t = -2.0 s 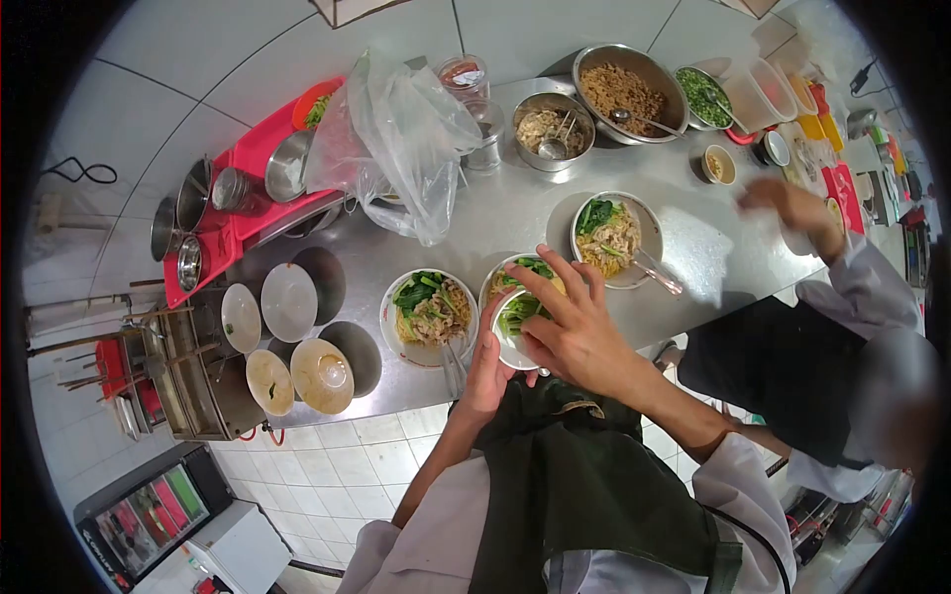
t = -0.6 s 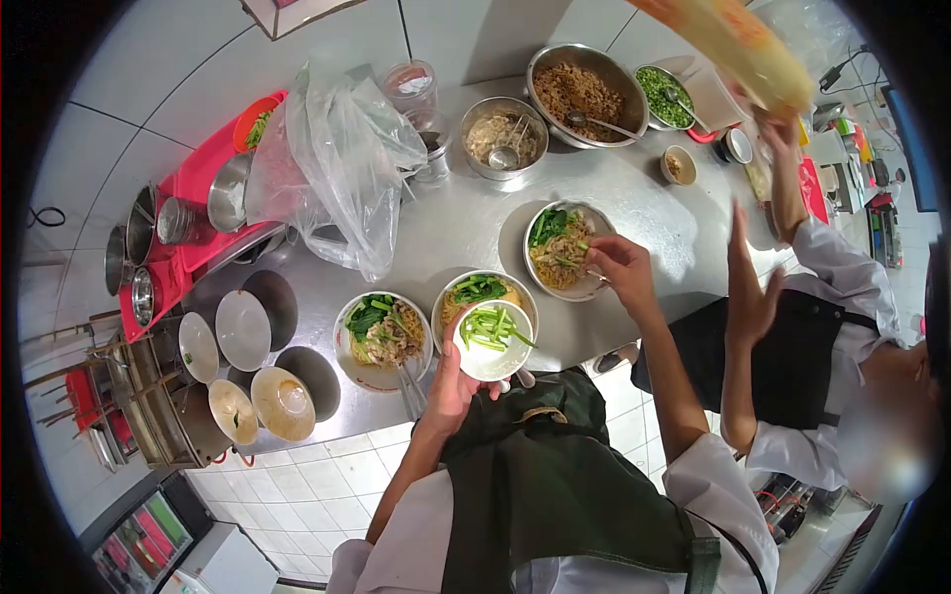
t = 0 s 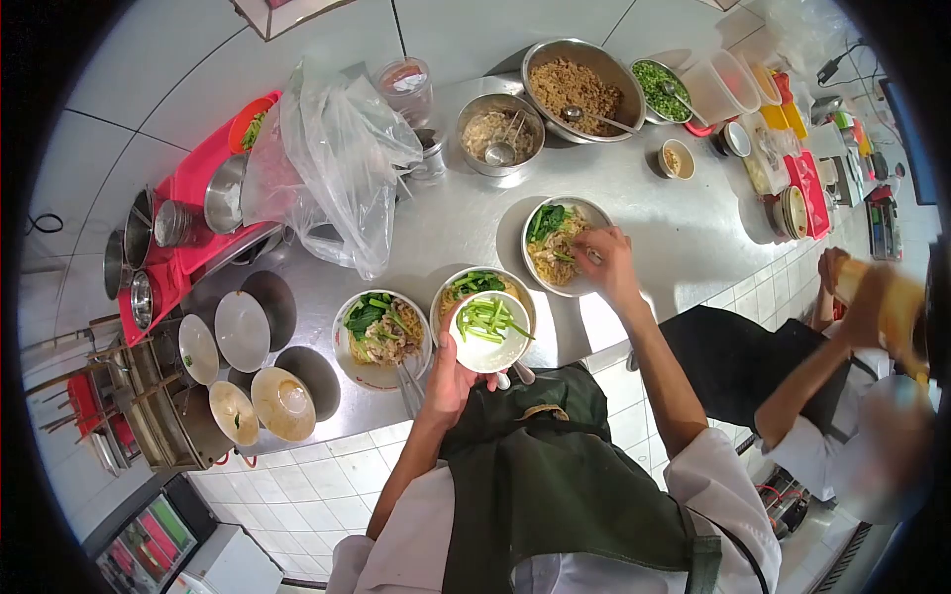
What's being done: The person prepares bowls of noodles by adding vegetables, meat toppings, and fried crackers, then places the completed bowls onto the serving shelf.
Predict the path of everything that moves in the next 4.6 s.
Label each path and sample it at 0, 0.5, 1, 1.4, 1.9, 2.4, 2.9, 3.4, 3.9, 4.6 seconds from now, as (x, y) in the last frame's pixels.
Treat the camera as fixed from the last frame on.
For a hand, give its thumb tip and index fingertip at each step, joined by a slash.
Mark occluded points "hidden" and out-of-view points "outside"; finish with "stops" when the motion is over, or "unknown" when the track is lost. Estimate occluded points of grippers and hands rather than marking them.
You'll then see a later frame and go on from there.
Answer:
green vegetable stem: hidden hidden hidden hidden (508, 325) (535, 310) (547, 302) (565, 287) (587, 237) (582, 240)
left hand: (441, 331)/(470, 304) (433, 330)/(479, 314) (448, 326)/(479, 298) (457, 328)/(483, 292) (452, 328)/(483, 296) (443, 325)/(492, 306) (459, 323)/(489, 294) (451, 321)/(493, 301) (441, 324)/(490, 311) (441, 323)/(472, 296)
right hand: (582, 249)/(580, 238) (606, 250)/(603, 242) (551, 328)/(545, 315) (526, 342)/(527, 321) (522, 328)/(524, 315) (545, 294)/(540, 269) (556, 291)/(555, 270) (574, 297)/(578, 272) (594, 238)/(600, 225) (590, 241)/(590, 228)

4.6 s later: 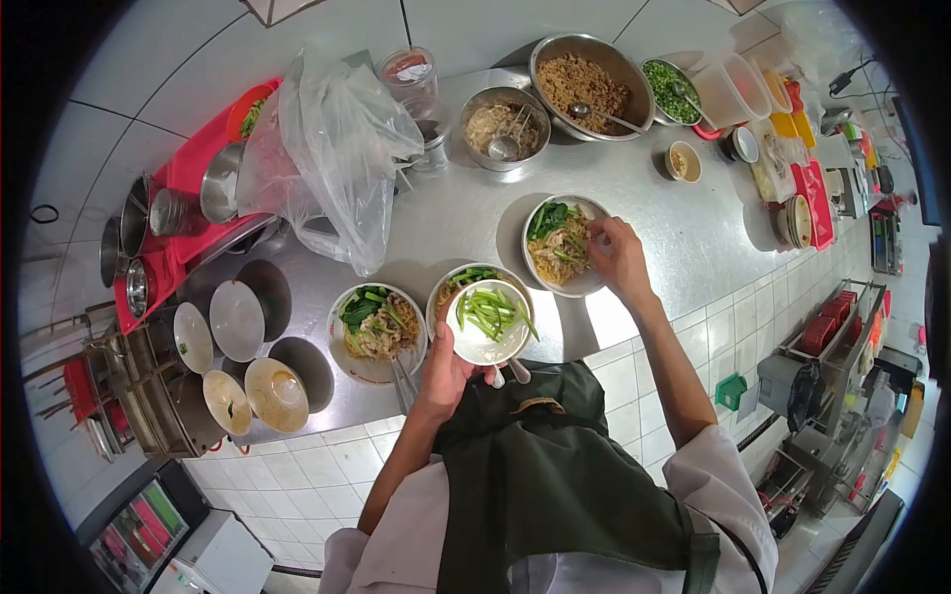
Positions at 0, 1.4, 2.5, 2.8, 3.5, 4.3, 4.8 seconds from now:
small white bowl of green stems: (489, 321) (501, 329) (511, 331) (504, 329) (494, 334) (500, 307) (171, 146)
green vegetable stem: hidden hidden (516, 336) (587, 303) (580, 222) hidden hidden
left hand: (437, 322)/(469, 294) (458, 333)/(488, 297) (465, 331)/(494, 299) (461, 331)/(489, 300) (440, 334)/(486, 317) (448, 302)/(486, 280) (338, 401)/(359, 361)
right hand: (592, 242)/(592, 228) (531, 347)/(525, 334) (545, 341)/(540, 329) (612, 293)/(599, 289) (588, 231)/(583, 214) (531, 299)/(508, 269) (191, 130)/(195, 113)

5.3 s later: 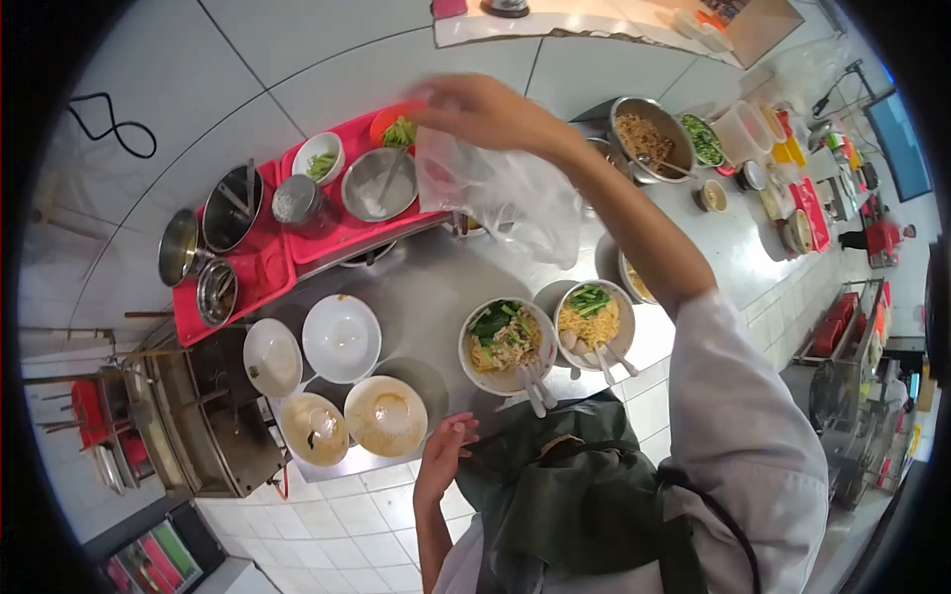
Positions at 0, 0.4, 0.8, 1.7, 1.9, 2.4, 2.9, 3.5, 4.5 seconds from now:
bowl of noodles with meatballs: (594, 322) (594, 322) (615, 322) (647, 294) (678, 280) (697, 231) (700, 229) (711, 178) (702, 204)
bowl of noodles with shredded chicken: (636, 273) (636, 273) (636, 273) (640, 299) (595, 299) (608, 300) stops
metal minced-meat spoon: (663, 163) (663, 163) (663, 163) (663, 163) (663, 163) (656, 145) (650, 141) (701, 132) (644, 144)
left hand: (463, 424)/(473, 415) (514, 406)/(512, 390) (595, 384)/(580, 368) (622, 347)/(607, 326) (649, 325)/(640, 311) (686, 268)/(668, 255) (688, 270)/(664, 257) (699, 207)/(677, 191) (684, 241)/(664, 220)
right hand: (428, 127)/(424, 106) (632, 345)/(629, 322) (646, 329)/(651, 297) (665, 310)/(660, 282) (653, 325)/(643, 308) (673, 153)/(676, 149) (669, 148)/(668, 149) (726, 137)/(722, 143) (662, 148)/(658, 146)

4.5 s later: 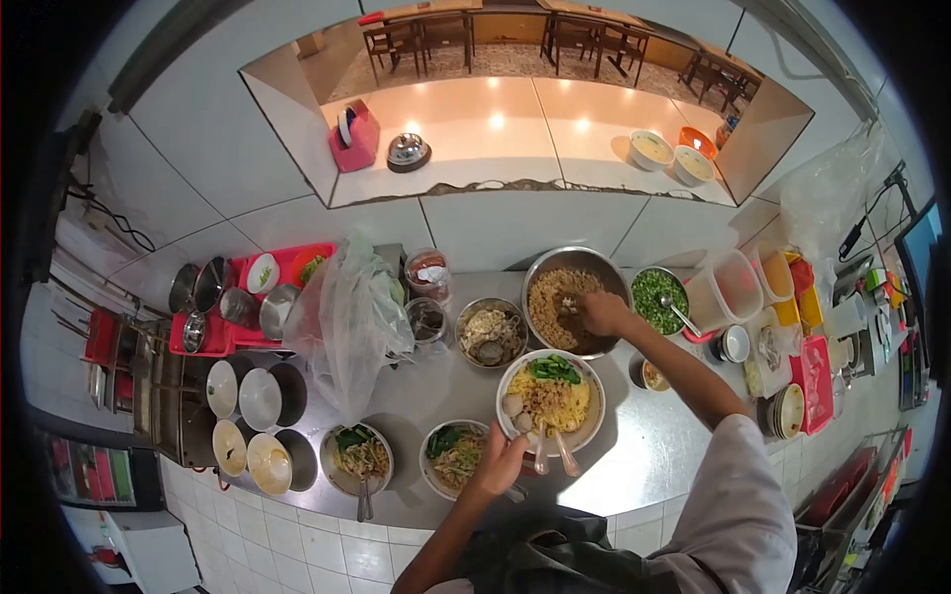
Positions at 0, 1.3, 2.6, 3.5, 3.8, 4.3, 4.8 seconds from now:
bowl of noodles with meatballs: (550, 401) (544, 370) (603, 427) (643, 367) (645, 370) (619, 378) (568, 428)
metal minced-meat spoon: (575, 304) (584, 350) (579, 311) stops
metal scallion spoon: (678, 312) (678, 312) (669, 304) (666, 351) (678, 357) (666, 317) (661, 317)
left hand: (524, 434)/(514, 405) (518, 400)/(509, 378) (576, 460)/(568, 434) (622, 389)/(611, 367) (621, 389)/(611, 366) (593, 412)/(586, 381) (543, 460)/(534, 440)
right hand: (584, 314)/(585, 309) (604, 373)/(599, 367) (679, 313)/(681, 309) (684, 365)/(685, 367) (697, 381)/(700, 378) (710, 302)/(712, 296) (713, 306)/(710, 300)

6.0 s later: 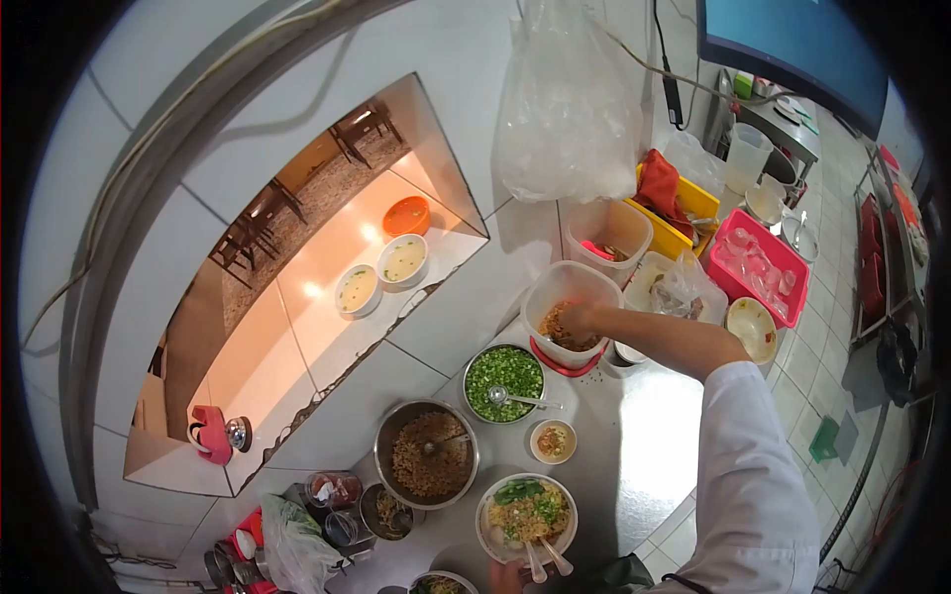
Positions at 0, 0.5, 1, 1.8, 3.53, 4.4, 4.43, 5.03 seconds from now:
bowl of noodles with meatballs: (526, 520) (528, 527) (523, 469) (546, 414) (542, 540) stops
metal fried-shallot spoon: hidden hidden (568, 326) (562, 376) hidden hidden hidden hidden
round blue lid: hidden hidden hidden hidden hidden (579, 580) (584, 588) (647, 593)
left hand: (510, 555)/(505, 542) (514, 558)/(505, 544) (508, 511)/(494, 481) (526, 447)/(519, 426) outside/(561, 578) outside outside outside
right hand: (579, 339)/(581, 334) (570, 319)/(570, 312) (569, 320)/(577, 324) (587, 384)/(586, 377) (755, 591)/(753, 588) (723, 551)/(720, 545) (711, 556)/(708, 550) outside

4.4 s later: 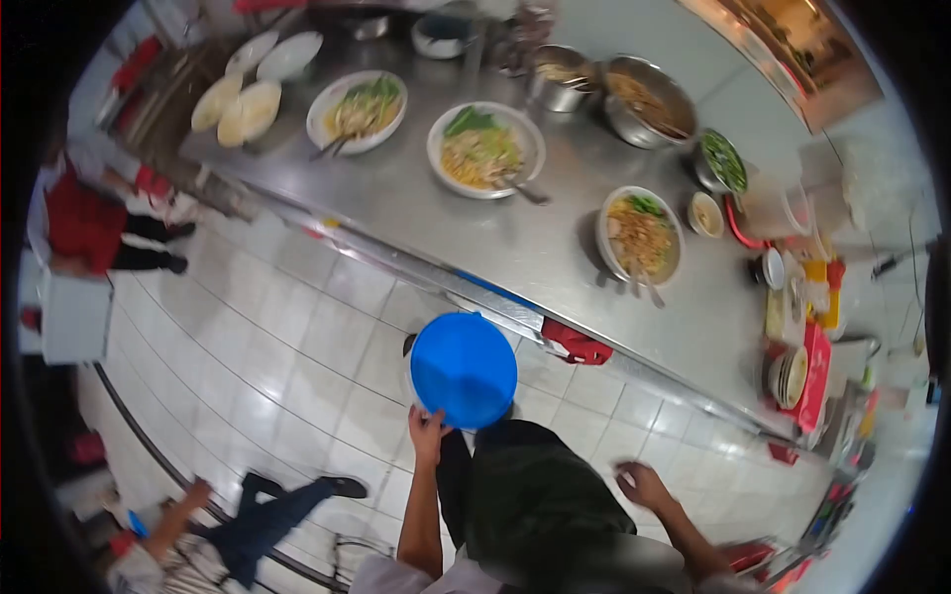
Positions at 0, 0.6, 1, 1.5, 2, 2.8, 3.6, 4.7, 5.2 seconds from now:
clear plastic tub of crackers: (461, 377) (552, 449) (538, 389) (450, 403) (466, 385) (349, 325) (270, 316) (293, 315) (263, 329)
round blue lid: (464, 370) (561, 435) (591, 508) (753, 396) (727, 329) stops
fried yellow cracker: hidden hidden hidden hidden hidden (379, 293) (453, 156) (453, 174) (453, 174)
fried yellow cracker: hidden hidden hidden hidden hidden hidden hidden (289, 346) (321, 95)
left hand: (443, 411)/(421, 399) (492, 348)/(509, 321) (488, 324)/(501, 298) (361, 438)/(365, 427) (377, 457)/(372, 446) (271, 377)/(272, 371) (215, 387)/(217, 375) (239, 390)/(237, 381) (223, 399)/(221, 404)
right hand: (617, 477)/(617, 469) (591, 422)/(612, 398) (641, 529)/(636, 519) (750, 442)/(760, 413) (623, 385)/(620, 370) (369, 342)/(352, 321) (461, 144)/(467, 120) (299, 322)/(288, 309) (341, 68)/(348, 61)

